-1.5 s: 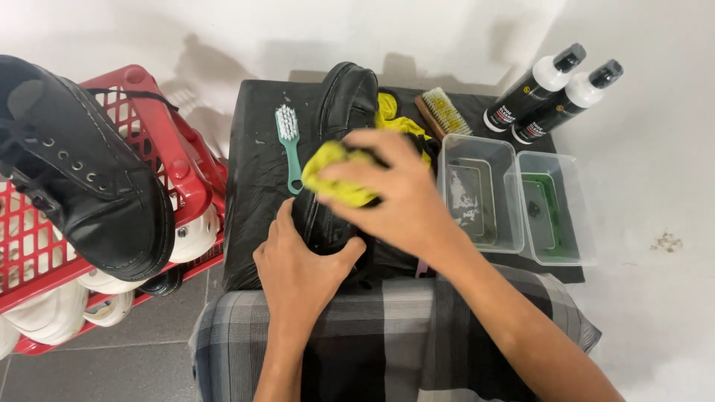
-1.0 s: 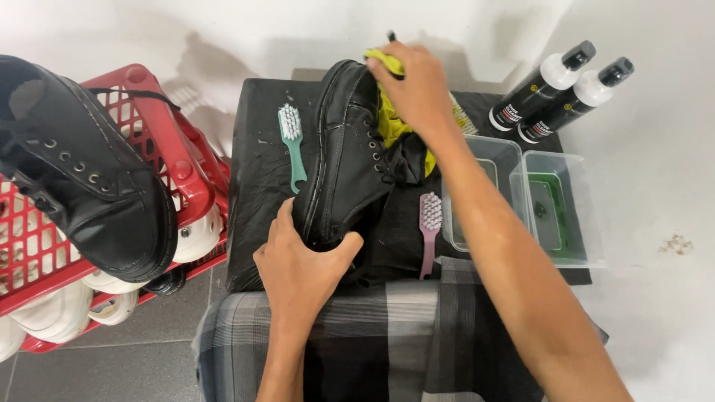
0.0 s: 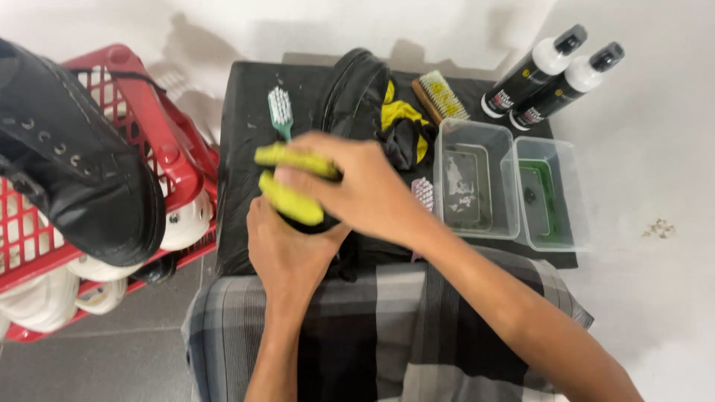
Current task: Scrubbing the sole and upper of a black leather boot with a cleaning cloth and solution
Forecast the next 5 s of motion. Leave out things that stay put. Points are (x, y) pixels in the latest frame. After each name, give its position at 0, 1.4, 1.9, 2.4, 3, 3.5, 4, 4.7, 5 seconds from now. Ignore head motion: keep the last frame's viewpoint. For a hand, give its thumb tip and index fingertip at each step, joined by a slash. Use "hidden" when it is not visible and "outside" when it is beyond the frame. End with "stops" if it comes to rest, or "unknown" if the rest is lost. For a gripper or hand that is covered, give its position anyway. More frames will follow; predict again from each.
black leather lace-up boot: (344, 136) (364, 158) (330, 154) (336, 135) (315, 126) (308, 122) (343, 135) (297, 121) (366, 132)
yellow and black cleaning cloth: (295, 182) (408, 151) (407, 153) (430, 126) (402, 181) (406, 225) (422, 171) (420, 154) (421, 149)
left hand: (347, 218)/(285, 200) (405, 253)/(328, 157) (338, 164)/(290, 125) (297, 167)/(298, 143) (274, 159)/(284, 158) (273, 160)/(270, 170) (293, 184)/(303, 168) (275, 160)/(273, 137) (387, 188)/(290, 99)
right hand: (281, 177)/(273, 155) (404, 134)/(396, 135) (422, 131)/(411, 131) (479, 107)/(452, 101) (372, 201)/(398, 186) (396, 223)/(417, 168) (414, 165)/(424, 146) (413, 149)/(418, 129) (404, 143)/(408, 129)

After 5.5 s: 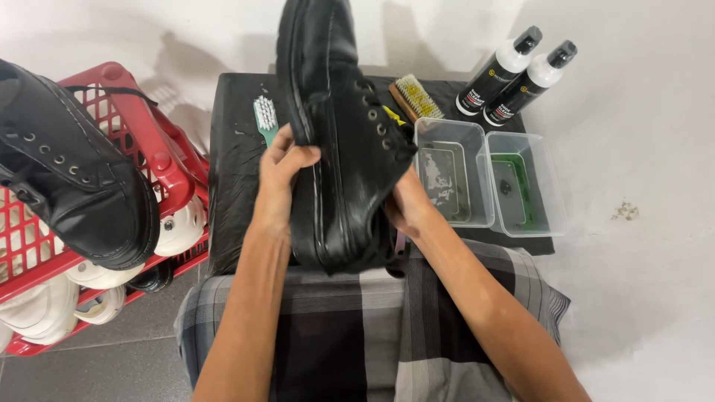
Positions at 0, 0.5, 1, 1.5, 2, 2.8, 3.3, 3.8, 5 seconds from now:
black leather lace-up boot: (344, 140) (339, 148) (323, 135) (309, 139) (299, 119) (315, 118) (336, 137) (344, 158) (341, 155)
yellow and black cleaning cloth: (400, 136) (405, 128) (379, 120) (330, 153) (384, 222) (302, 155) (373, 205) (370, 126) (384, 149)
left hand: (318, 158)/(310, 125) (312, 151)/(290, 140) (311, 126)/(269, 135) (305, 130)/(287, 131) (287, 96)/(260, 112) (298, 105)/(276, 145) (317, 111)/(284, 123) (339, 132)/(326, 151) (329, 131)/(311, 141)
right hand: (369, 144)/(372, 131) (378, 136)/(393, 106) (352, 154)/(404, 79) (330, 169)/(335, 132) (366, 241)/(378, 208) (300, 180)/(317, 152) (371, 231)/(349, 182) (385, 132)/(373, 102) (343, 209)/(380, 126)

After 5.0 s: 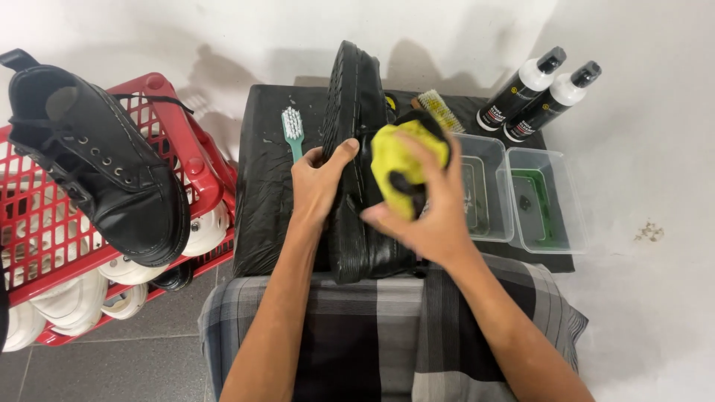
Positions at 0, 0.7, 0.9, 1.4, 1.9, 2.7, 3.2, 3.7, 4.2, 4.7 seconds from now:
black leather lace-up boot: (363, 165) (364, 164) (368, 162) (359, 162) (347, 155) (341, 147) (347, 154) (344, 151) (349, 154) (367, 168)
yellow and black cleaning cloth: (408, 162) (416, 161) (463, 146) (405, 229) (414, 244) (388, 236) (389, 258) (382, 228) (387, 246) (420, 138)
left hand: (354, 142)/(334, 151) (361, 148)/(334, 144) (344, 143)/(324, 146) (359, 144)/(322, 142) (335, 135)/(312, 138) (345, 139)/(300, 134) (351, 156)/(307, 139) (350, 152)/(303, 136) (344, 150)/(318, 138) (380, 183)/(339, 132)
right hand: (365, 217)/(404, 140) (412, 176)/(409, 147) (453, 149)/(478, 104) (403, 238)/(386, 214) (407, 247)/(398, 250) (383, 244)/(386, 245) (377, 255)/(383, 236) (375, 232)/(374, 210) (381, 242)/(371, 224) (397, 137)/(427, 95)

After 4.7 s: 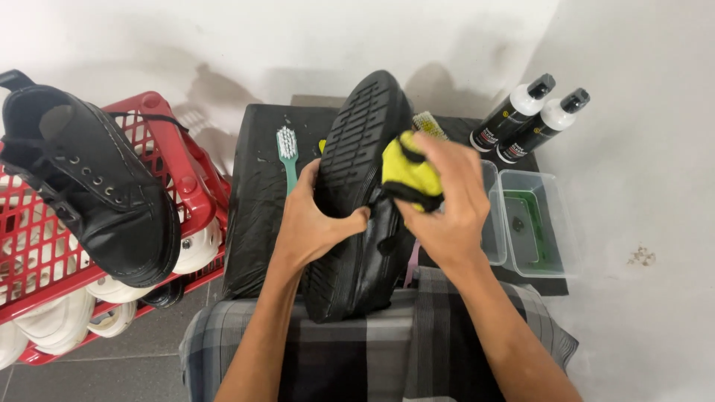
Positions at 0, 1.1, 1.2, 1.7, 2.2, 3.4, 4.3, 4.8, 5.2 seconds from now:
black leather lace-up boot: (360, 195) (346, 180) (343, 177) (312, 162) (263, 153) (261, 150) (399, 195) (446, 183) (479, 194)
yellow and black cleaning cloth: (411, 171) (374, 251) (380, 237) (345, 278) (367, 266) (376, 271) (463, 160) (511, 159) (555, 158)
left hand: (373, 212)/(333, 159) (342, 181)/(314, 157) (341, 180)/(312, 156) (303, 165)/(270, 153) (237, 157)/(229, 154) (246, 157)/(243, 154) (347, 157)/(379, 149) (388, 135)/(430, 125) (419, 133)/(458, 129)
right hand: (389, 168)/(418, 131) (370, 255)/(365, 225) (372, 234)/(376, 209) (339, 289)/(343, 258) (358, 271)/(359, 255) (365, 253)/(374, 249) (464, 164)/(456, 161) (506, 163)/(502, 152) (544, 158)/(545, 140)

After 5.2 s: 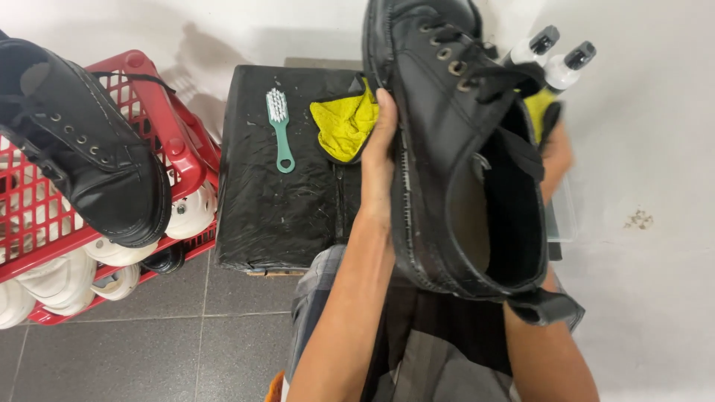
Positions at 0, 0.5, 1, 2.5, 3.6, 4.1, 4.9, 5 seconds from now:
black leather lace-up boot: (456, 151) (452, 156) (477, 179) (411, 144) (401, 144) (400, 149) (396, 145) (396, 144)
yellow and black cleaning cloth: (542, 114) (544, 182) (551, 162) (467, 161) (375, 6) (364, 8) (340, 19) (342, 27)
left hand: (389, 83)/(436, 81) (423, 115)/(436, 113) (477, 128)/(444, 139) (420, 108)/(366, 105) (389, 107)/(368, 106) (389, 111)/(367, 109) (381, 106)/(319, 123) (376, 105)/(320, 125)
right hand: (530, 114)/(533, 95) (533, 198)/(562, 181) (535, 161)/(535, 155) (438, 159)/(464, 143) (395, 31)/outside (384, 44)/outside (341, 36)/outside (354, 36)/(369, 0)

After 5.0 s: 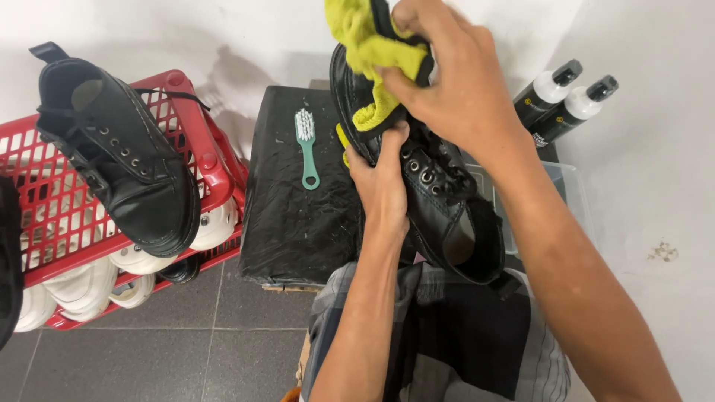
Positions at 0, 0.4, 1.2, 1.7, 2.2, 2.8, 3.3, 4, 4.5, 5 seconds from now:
black leather lace-up boot: (419, 165) (425, 169) (438, 179) (423, 162) (468, 157) (473, 161) (480, 173) (434, 150) (415, 141) (422, 148)
yellow and black cleaning cloth: (378, 58) (375, 88) (371, 71) (438, 73) (497, 76) (544, 10) (467, 89) (524, 244) (452, 228) (487, 143)
left hand: (404, 128)/(345, 145) (405, 133)/(347, 150) (424, 133)/(390, 135) (395, 124)/(385, 123) (453, 141)/(431, 111) (429, 125)/(413, 116) (424, 129)/(421, 111) (377, 124)/(368, 118) (365, 128)/(346, 117) (365, 125)/(352, 112)
right hand: (387, 66)/(404, 36) (430, 115)/(367, 102) (372, 94)/(373, 76) (417, 86)/(428, 62) (488, 84)/(485, 96) (531, 16)/(566, 33) (475, 95)/(437, 79) (538, 239)/(513, 226) (439, 212)/(431, 234) (468, 126)/(447, 132)

